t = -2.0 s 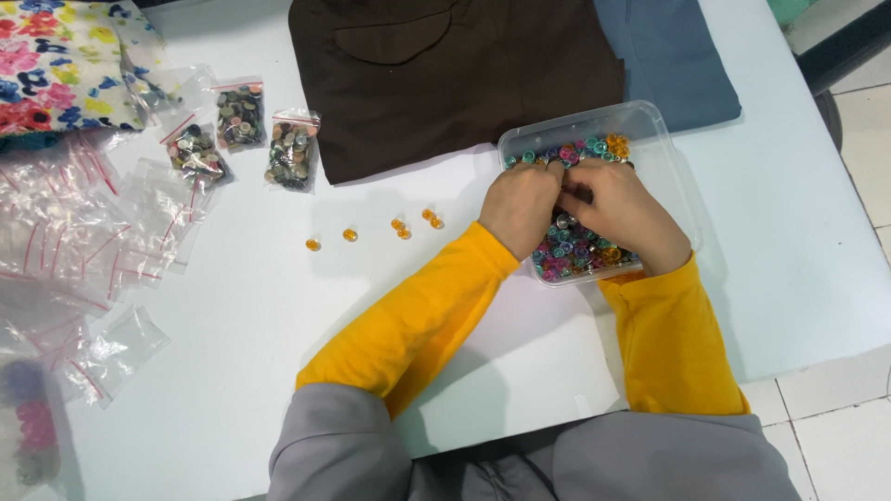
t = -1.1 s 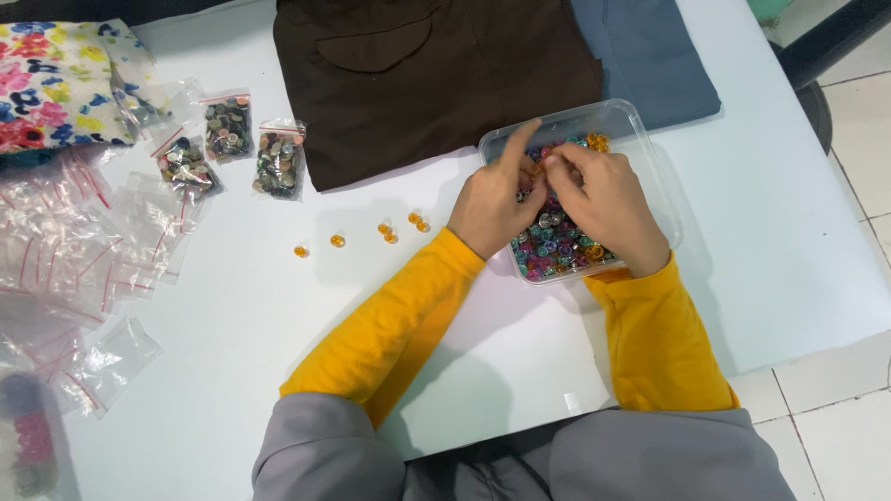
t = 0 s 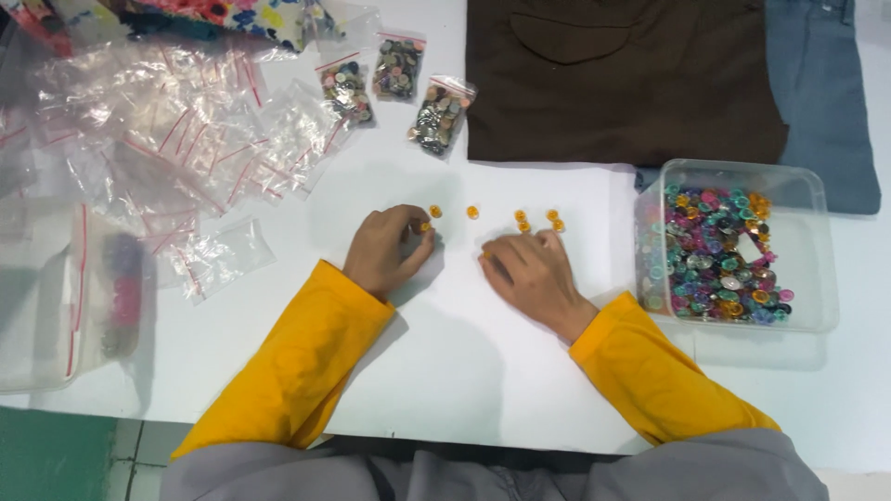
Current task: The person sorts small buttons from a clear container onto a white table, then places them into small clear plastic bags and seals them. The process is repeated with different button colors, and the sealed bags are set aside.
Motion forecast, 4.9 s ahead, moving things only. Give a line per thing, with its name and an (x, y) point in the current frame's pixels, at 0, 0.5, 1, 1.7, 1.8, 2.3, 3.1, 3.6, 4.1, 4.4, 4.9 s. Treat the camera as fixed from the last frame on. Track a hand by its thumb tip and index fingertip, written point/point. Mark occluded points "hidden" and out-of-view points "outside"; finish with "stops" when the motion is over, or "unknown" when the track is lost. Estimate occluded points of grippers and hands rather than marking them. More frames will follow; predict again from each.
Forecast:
pair of orange buttons: (472, 212) (474, 218) (476, 221) (474, 220) (475, 220) (477, 221) (482, 222) stops
left hand: (431, 233)/(423, 219) (446, 234)/(444, 205) (441, 229)/(436, 211) (440, 229)/(437, 208) (440, 229)/(437, 209) (441, 228)/(441, 213) (445, 237)/(439, 213) (648, 302)/(664, 280) (677, 289)/(723, 197) (670, 264)/(709, 198) (680, 257)/(706, 218)
right hand: (483, 259)/(485, 249) (468, 228)/(469, 204) (472, 227)/(474, 214) (463, 226)/(465, 211) (461, 225)/(465, 210) (468, 221)/(470, 216) (474, 238)/(478, 227) (675, 245)/(681, 225) (706, 280)/(744, 190) (702, 278)/(736, 197) (727, 270)/(731, 211)

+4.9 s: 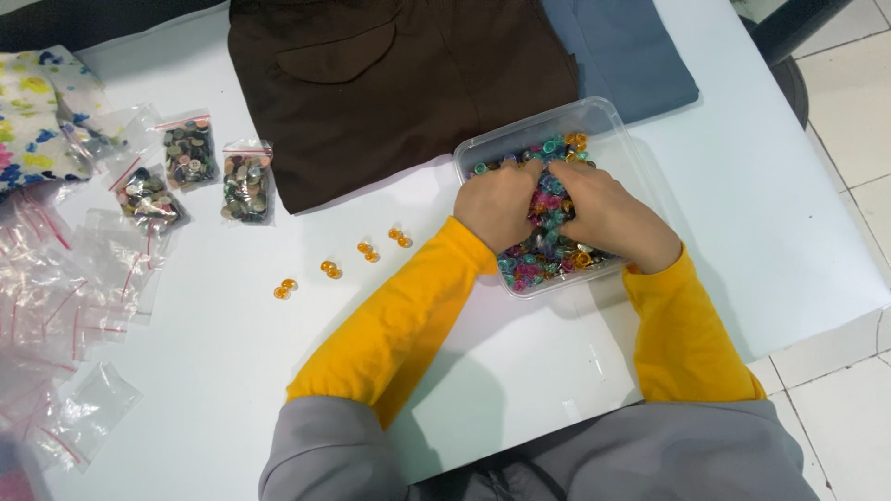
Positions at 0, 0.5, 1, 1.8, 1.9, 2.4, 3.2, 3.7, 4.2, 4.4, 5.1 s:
pair of orange buttons: hidden hidden hidden hidden hidden hidden hidden hidden hidden (268, 302) (217, 314)
left hand: (524, 225)/(530, 180) (543, 192)/(540, 164) (529, 172)/(546, 141) (538, 181)/(553, 133) (537, 186)/(553, 134) (521, 222)/(534, 197) (532, 188)/(552, 166) (542, 167)/(541, 145) (355, 283)/(342, 277) (268, 308)/(259, 297) (222, 325)/(211, 302)
right hand: (562, 225)/(543, 166) (532, 201)/(557, 169) (552, 185)/(552, 165) (564, 168)/(556, 140) (562, 169)/(558, 139) (551, 187)/(560, 174) (555, 189)/(540, 174) (550, 168)/(539, 151) (369, 369)/(358, 372) (332, 375)/(328, 375) (230, 315)/(211, 310)

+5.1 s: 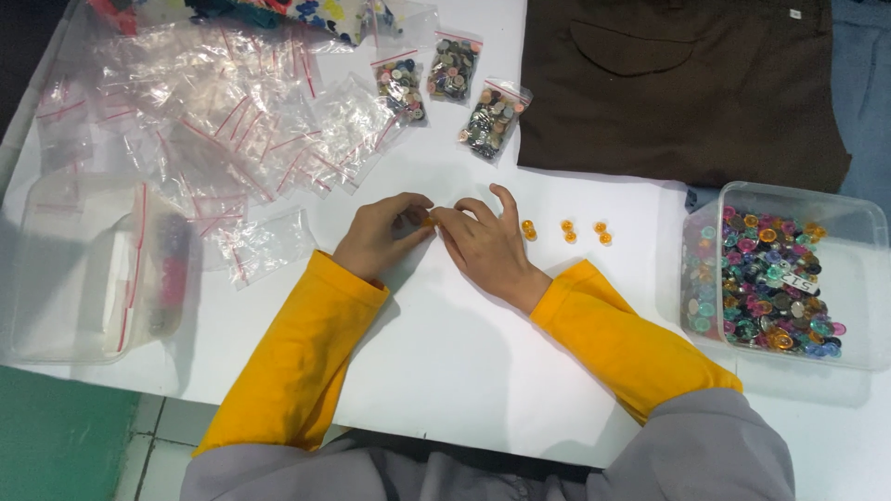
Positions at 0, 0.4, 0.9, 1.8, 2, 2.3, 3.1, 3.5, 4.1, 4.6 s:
small clear zip bag: hidden hidden hidden (349, 188) (369, 199) (387, 205) (399, 211) (391, 205) (387, 197) (384, 199)
left hand: (429, 231)/(429, 207) (434, 229)/(434, 204) (395, 208)/(393, 179) (367, 176)/(358, 162) (378, 191)/(370, 178) (381, 210)/(379, 185) (424, 232)/(402, 177) (426, 235)/(393, 165) (420, 217)/(388, 161) (420, 220)/(388, 163)
right hand: (444, 227)/(435, 215) (443, 228)/(434, 212) (407, 219)/(414, 197) (379, 223)/(385, 183) (376, 235)/(388, 199) (382, 229)/(395, 195) (416, 195)/(419, 206) (416, 191)/(409, 192) (407, 195)/(424, 173) (407, 193)/(412, 193)

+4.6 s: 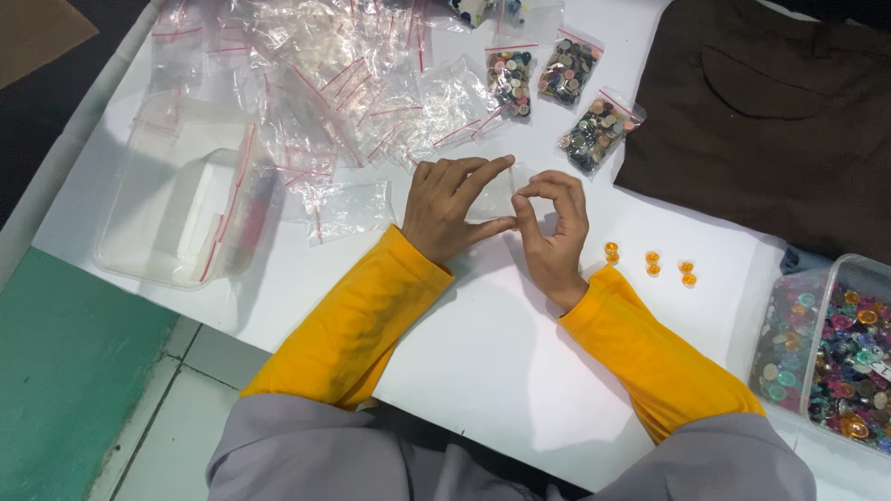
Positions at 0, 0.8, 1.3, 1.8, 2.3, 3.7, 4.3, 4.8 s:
small clear zip bag: (493, 195) (493, 197) (475, 172) (469, 159) (518, 216) (519, 231) (493, 206) (571, 261)
pair of orange buttons: hidden hidden hidden (568, 238) hidden (554, 222) (493, 229) (554, 279)
pair of orange buttons: (517, 224) (517, 224) (517, 224) (509, 232) (560, 208) (505, 247) (487, 231) (548, 279)
left hand: (520, 223)/(511, 160) (519, 225)/(514, 172) (490, 187)/(486, 141) (461, 158)/(489, 133) (530, 231)/(541, 187) (524, 227)/(552, 211) (479, 153)/(527, 163) (577, 231)/(611, 244)
right hand: (520, 194)/(523, 195) (521, 212)/(512, 202) (541, 208)/(527, 184) (515, 254)/(500, 239) (557, 220)/(562, 202) (555, 226)/(547, 208) (623, 268)/(611, 244) (637, 257)/(624, 231)

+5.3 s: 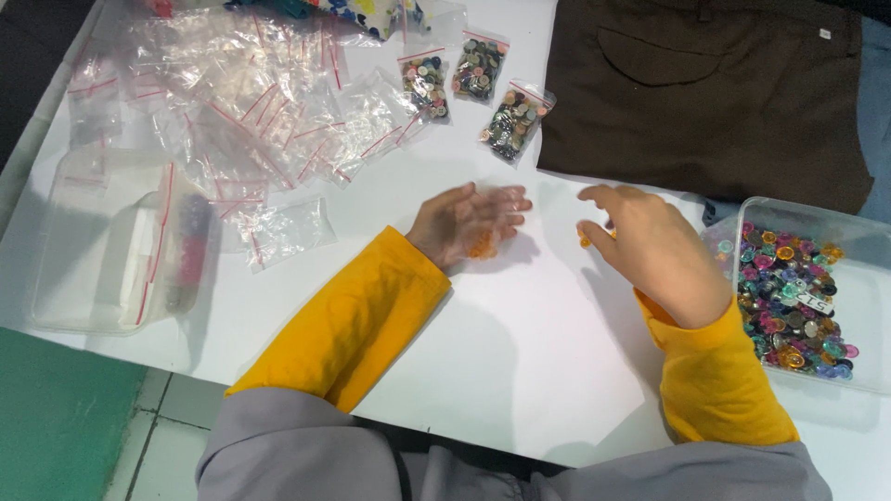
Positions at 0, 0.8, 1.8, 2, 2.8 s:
small clear zip bag: (484, 227) (491, 241) (489, 235) (490, 243) (502, 216)
pair of orange buttons: hidden hidden (551, 202) (506, 226) (492, 244)
pair of orange buttons: (585, 237) (505, 228) (480, 253) (482, 255) (492, 246)
left hand: (471, 183)/(518, 194) (492, 225)/(524, 215) (480, 211)/(525, 209) (487, 223)/(524, 216) (512, 231)/(516, 216)
right hand: (589, 223)/(585, 200) (518, 223)/(506, 217) (555, 210)/(545, 190) (520, 222)/(508, 217) (532, 194)/(530, 190)

